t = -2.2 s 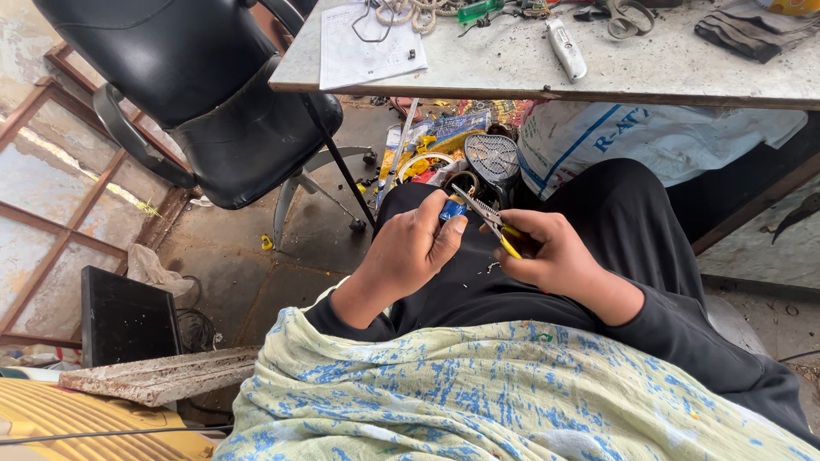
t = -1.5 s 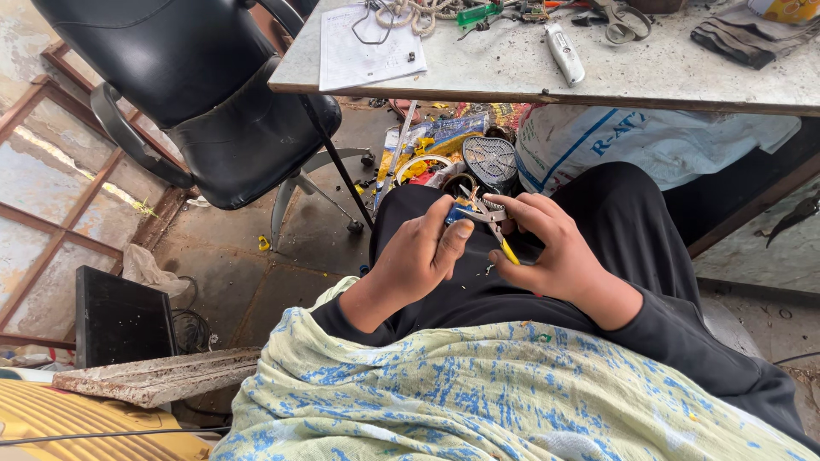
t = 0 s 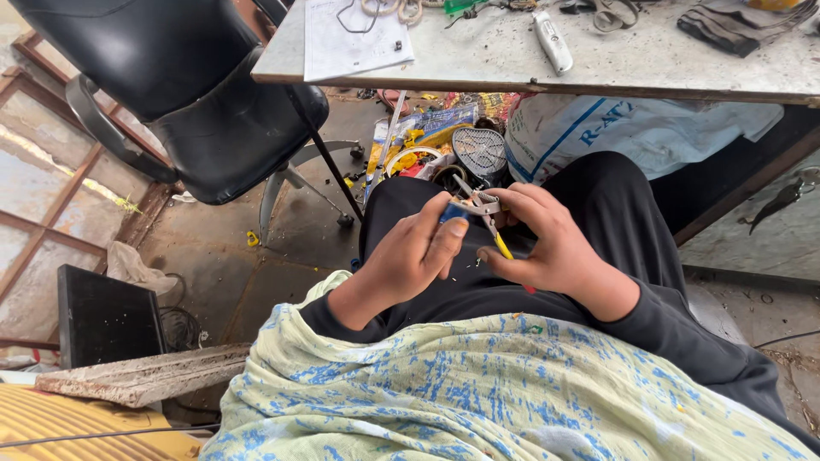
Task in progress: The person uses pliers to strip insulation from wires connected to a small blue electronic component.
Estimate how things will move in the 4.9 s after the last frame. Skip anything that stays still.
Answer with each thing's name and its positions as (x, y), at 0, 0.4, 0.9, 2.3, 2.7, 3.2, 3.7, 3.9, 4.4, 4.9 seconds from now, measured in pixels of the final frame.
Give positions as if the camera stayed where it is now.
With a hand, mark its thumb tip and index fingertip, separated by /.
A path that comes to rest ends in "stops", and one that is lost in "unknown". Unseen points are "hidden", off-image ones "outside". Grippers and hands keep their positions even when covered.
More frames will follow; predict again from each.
small blue cylindrical component: (454, 211) (450, 205) (462, 203) (507, 202) (516, 197) (514, 178) (508, 184) (503, 186) (479, 189) (451, 196)
yellow and red handled pliers: (489, 218) (485, 213) (500, 213) (542, 221) (548, 235) (592, 214) (537, 211) (536, 212) (519, 213) (484, 212)
left hand: (458, 228)/(462, 206) (461, 220)/(445, 193) (477, 222)/(449, 196) (515, 218)/(502, 183) (519, 214)/(500, 196) (519, 196)/(514, 172) (505, 204)/(501, 164) (505, 207)/(500, 168) (484, 207)/(481, 176) (456, 212)/(443, 178)
right hand: (482, 257)/(484, 195) (491, 242)/(494, 200) (502, 256)/(505, 194) (542, 249)/(558, 214) (534, 261)/(530, 243) (571, 241)/(604, 196) (531, 237)/(552, 190) (531, 236)/(548, 195) (514, 239)/(521, 206) (484, 229)/(490, 188)

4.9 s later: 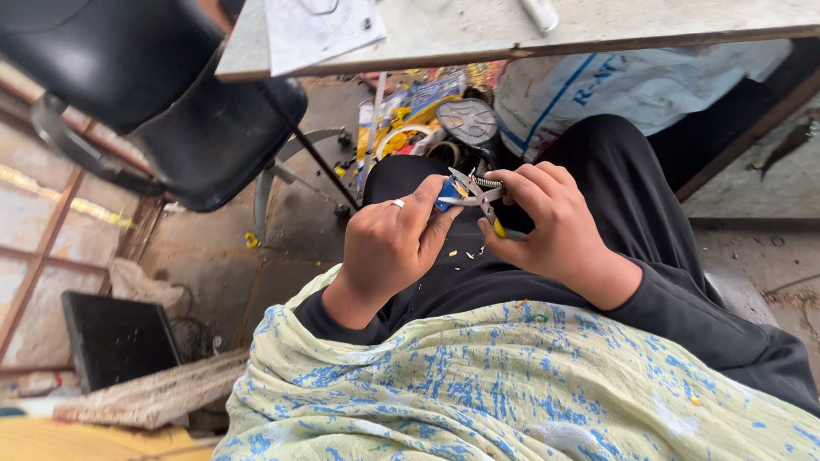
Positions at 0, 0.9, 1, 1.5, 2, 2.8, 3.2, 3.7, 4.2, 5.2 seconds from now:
small blue cylindrical component: (448, 195) (415, 215) (412, 217) (385, 209) (378, 180) (520, 194) (541, 187) (536, 194) (497, 186) (460, 207)
yellow and red handled pliers: (486, 205) (455, 215) (452, 217) (443, 203) (461, 197) (562, 215) (581, 211) (572, 214) (539, 202) (493, 206)
left hand: (456, 210)/(438, 176) (425, 228)/(402, 198) (424, 226)/(400, 195) (397, 227)/(395, 201) (382, 195)/(381, 175) (520, 218)/(517, 184) (537, 213)/(543, 180) (527, 207)/(537, 190) (499, 210)/(503, 176) (458, 219)/(465, 202)
right hand: (488, 223)/(490, 179) (464, 238)/(456, 191) (464, 236)/(459, 192) (461, 235)/(455, 194) (477, 231)/(483, 174) (556, 240)/(578, 197) (579, 232)/(597, 207) (566, 228)/(587, 196) (534, 218)/(545, 194) (498, 228)/(510, 208)

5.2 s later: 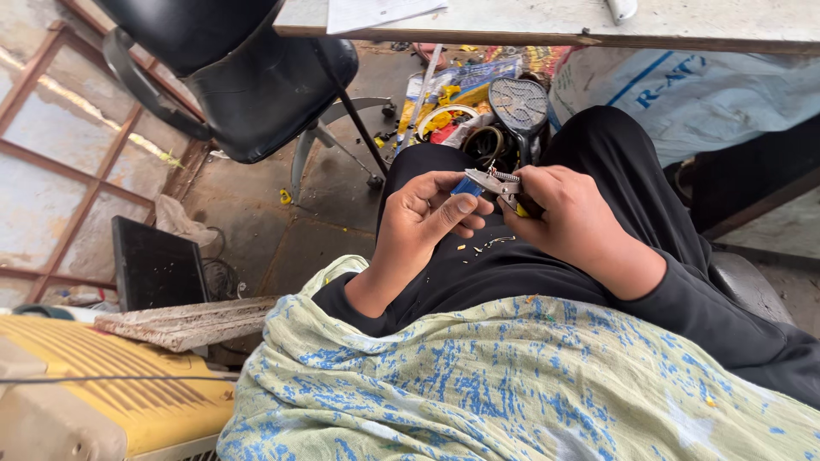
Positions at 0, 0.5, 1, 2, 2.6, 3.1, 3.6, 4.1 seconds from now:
small blue cylindrical component: (468, 187) (456, 181) (454, 177) (442, 228) (446, 225) (425, 193) (432, 195) (410, 175)
yellow and red handled pliers: (504, 191) (501, 208) (506, 208) (505, 221) (476, 220) (465, 199) outside outside
left hand: (463, 199)/(474, 182) (441, 185)/(463, 165) (436, 180)/(460, 166) (436, 228)/(450, 209) (438, 233)/(456, 216) (422, 208)/(419, 188) (428, 206)/(429, 193) (406, 184)/(409, 178)
right hand: (506, 214)/(521, 195) (501, 250)/(481, 219) (521, 256)/(482, 234) (508, 242)/(474, 240) (498, 263)/(446, 244) (479, 237)/(479, 160) (624, 24)/outside outside

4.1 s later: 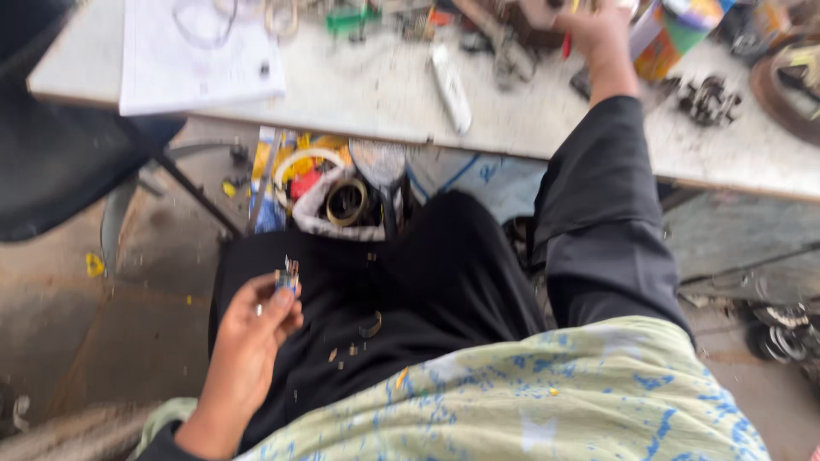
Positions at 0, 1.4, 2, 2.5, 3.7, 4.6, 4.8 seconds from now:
small blue cylindrical component: (287, 282) (291, 260) (309, 323) (328, 338) (318, 337) (328, 343) (316, 341)
yellow and red handled pliers: (565, 32) (429, 189) (355, 317) (379, 323) (390, 330) (378, 340) (388, 352)
left hand: (282, 296)/(287, 283) (282, 278)/(295, 255) (300, 346)/(305, 317) (321, 360)/(332, 326) (289, 350)/(335, 323) (324, 362)/(345, 343) (319, 368)/(333, 322)
right hand: (553, 14)/outside (439, 226)/(423, 160) (374, 340)/(353, 274) (401, 347)/(385, 307) (403, 363)/(397, 306) (398, 374)/(392, 328) (412, 378)/(396, 322)

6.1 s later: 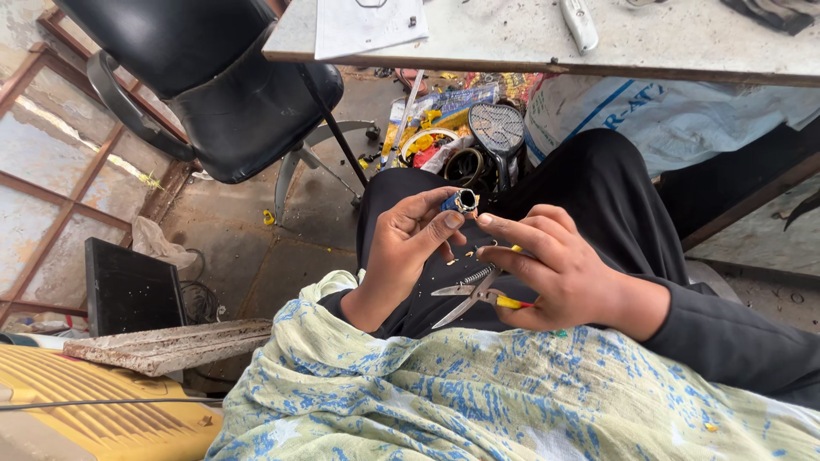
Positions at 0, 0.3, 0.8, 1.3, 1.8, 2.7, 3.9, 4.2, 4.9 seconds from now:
small blue cylindrical component: (460, 201) (452, 222) (441, 210) (464, 216) (462, 217) (458, 216) (462, 219) (466, 227) (477, 232)
yellow and red handled pliers: (483, 293) (530, 251) (513, 214) (518, 222) (514, 224) (510, 239) (506, 245) (513, 263) (514, 269)
left hand: (451, 217)/(459, 194) (444, 238)/(455, 212) (441, 224)/(455, 199) (467, 238)/(472, 203) (465, 238)/(459, 205) (460, 235)/(458, 204) (459, 236)/(459, 214) (471, 247)/(477, 207) (472, 246)/(492, 215)
right hand: (500, 299)/(483, 251) (525, 270)/(517, 211) (546, 243)/(529, 186) (526, 242)/(521, 192) (518, 241)/(520, 193) (533, 267)/(526, 226) (519, 277)/(509, 233) (516, 291)/(485, 263) (505, 297)/(478, 283)

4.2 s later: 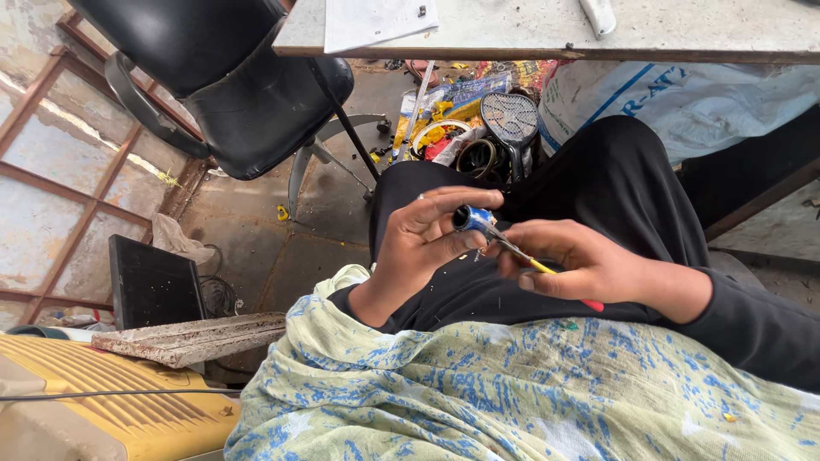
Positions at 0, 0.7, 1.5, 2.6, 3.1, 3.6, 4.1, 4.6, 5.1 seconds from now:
small blue cylindrical component: (474, 219) (485, 224) (493, 230) (348, 191) (343, 180) (353, 172) (363, 165) stops
yellow and red handled pliers: (523, 255) (525, 260) (524, 252) (455, 236) (460, 232) (474, 223) (478, 220) (486, 238) (476, 221)
left hand: (479, 239)/(485, 199) (480, 239)/(500, 206) (496, 244)/(509, 225) (355, 199)/(364, 183) (351, 189)/(365, 174) (360, 171)/(378, 160) (368, 149)/(391, 151) (369, 148)/(392, 157) (368, 142)/(392, 146)
right hand: (527, 283)/(495, 255) (515, 289)/(488, 275) (503, 272)/(484, 264) (474, 289)/(437, 245) (479, 283)/(452, 258) (490, 267)/(483, 220) (494, 271)/(481, 235) (506, 289)/(476, 283) (492, 267)/(483, 234)

